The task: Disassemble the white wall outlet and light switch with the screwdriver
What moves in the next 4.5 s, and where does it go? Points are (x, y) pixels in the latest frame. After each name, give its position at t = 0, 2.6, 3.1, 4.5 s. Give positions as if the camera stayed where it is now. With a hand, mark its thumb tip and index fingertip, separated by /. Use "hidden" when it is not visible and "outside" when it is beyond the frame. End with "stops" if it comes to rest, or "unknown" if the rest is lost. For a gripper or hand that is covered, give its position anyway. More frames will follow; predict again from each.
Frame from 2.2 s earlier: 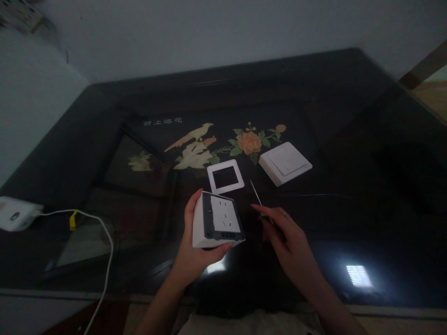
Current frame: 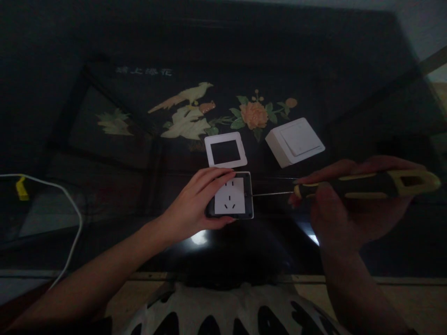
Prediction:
yellow and black screwdriver: (349, 187) hidden (285, 180) (293, 175)

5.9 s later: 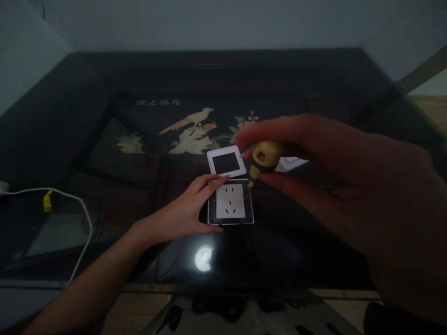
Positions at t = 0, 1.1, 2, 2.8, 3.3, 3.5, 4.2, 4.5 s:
yellow and black screwdriver: (264, 159) (282, 152) (287, 154) (287, 153) (286, 157) (285, 162) (284, 156) (281, 163)
grey and white socket module: (230, 202) (240, 198) stops
white outlet back box: (231, 203) (241, 199) stops
left hand: (222, 229)/(230, 177) (232, 222)/(235, 177) stops
right hand: (263, 170)/(230, 144) (271, 160)/(265, 142) (279, 169)/(261, 142) (294, 154)/(260, 132) (289, 162)/(255, 140) (270, 168)/(265, 155) (278, 161)/(258, 135) (260, 179)/(262, 163)

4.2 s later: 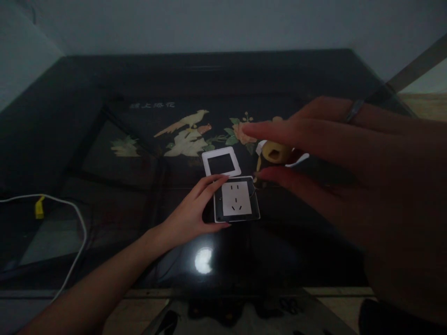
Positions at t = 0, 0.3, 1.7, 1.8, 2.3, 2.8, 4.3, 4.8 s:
yellow and black screwdriver: (272, 157) (269, 165) (266, 164) (267, 161) (266, 160) (265, 157) (262, 155) (279, 152)
right hand: (268, 162)/(247, 137) (250, 181)/(251, 165) (255, 180)/(245, 151) (255, 164)/(246, 140) (253, 162)/(243, 141) (254, 160)/(235, 138) (254, 167)/(227, 134) (269, 161)/(264, 94)

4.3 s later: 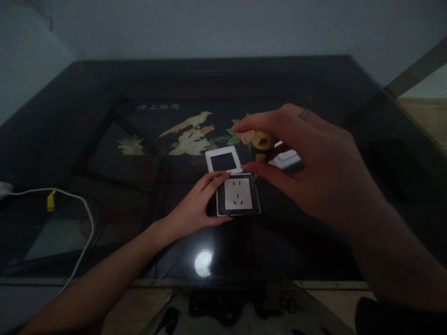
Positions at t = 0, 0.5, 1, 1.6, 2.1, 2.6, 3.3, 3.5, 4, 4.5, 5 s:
yellow and black screwdriver: (262, 149) (277, 144) (215, 200) (166, 161) (174, 165) (221, 165) (212, 149) (211, 149) (212, 154) (218, 148) (208, 147)
grey and white socket module: (238, 195) (238, 195) (229, 213) (238, 196) stops
white outlet back box: (238, 195) (238, 196) (225, 218) (237, 197) stops
left hand: (230, 219)/(233, 174) (228, 214)/(231, 172) (210, 203)/(213, 184) (151, 156)/(149, 136) (161, 162)/(161, 142) (229, 183)/(243, 144) (215, 173)/(238, 106) (224, 163)/(237, 131) (223, 173)/(232, 132) (227, 169)/(239, 125) (223, 163)/(230, 132)
right hand: (255, 160)/(231, 130) (268, 153)/(264, 93) (210, 213)/(228, 185) (242, 221)/(240, 179) (244, 218)/(241, 180) (244, 215)/(241, 180) (246, 215)/(240, 181) (245, 216)/(240, 182) (245, 216)/(240, 181) (245, 215)/(240, 181) (245, 215)/(241, 176)

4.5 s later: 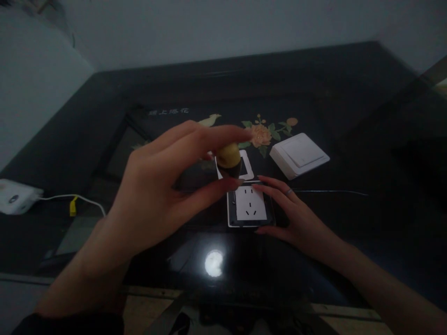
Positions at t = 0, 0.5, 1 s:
yellow and black screwdriver: (229, 162) (217, 160) (220, 165)
left hand: (240, 185)/(253, 135) (234, 176)/(243, 144) (234, 182)/(227, 145)

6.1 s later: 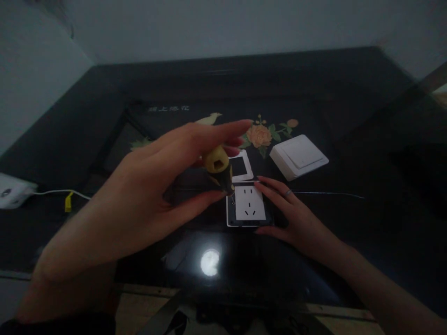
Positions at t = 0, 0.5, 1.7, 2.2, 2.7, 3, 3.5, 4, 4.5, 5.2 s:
yellow and black screwdriver: (219, 168) (218, 170) (226, 171) (222, 169) (210, 169) (170, 128) (170, 151) (177, 154) stops
grey and white socket module: (249, 204) (249, 204) hidden (249, 203) (249, 203) (249, 204) (250, 204) (250, 204) (251, 201) (246, 214)
white outlet back box: (249, 205) (249, 205) hidden (248, 204) (249, 204) (248, 205) (249, 205) (249, 206) (250, 207) (253, 196)
left hand: (227, 193)/(247, 130) (229, 187)/(248, 121) (233, 187)/(241, 154) (236, 189)/(238, 153) (228, 176)/(223, 152) (163, 138)/(146, 125) (164, 156)/(160, 147) (170, 162)/(172, 154) (214, 201)/(223, 180) (233, 224)/(238, 207)

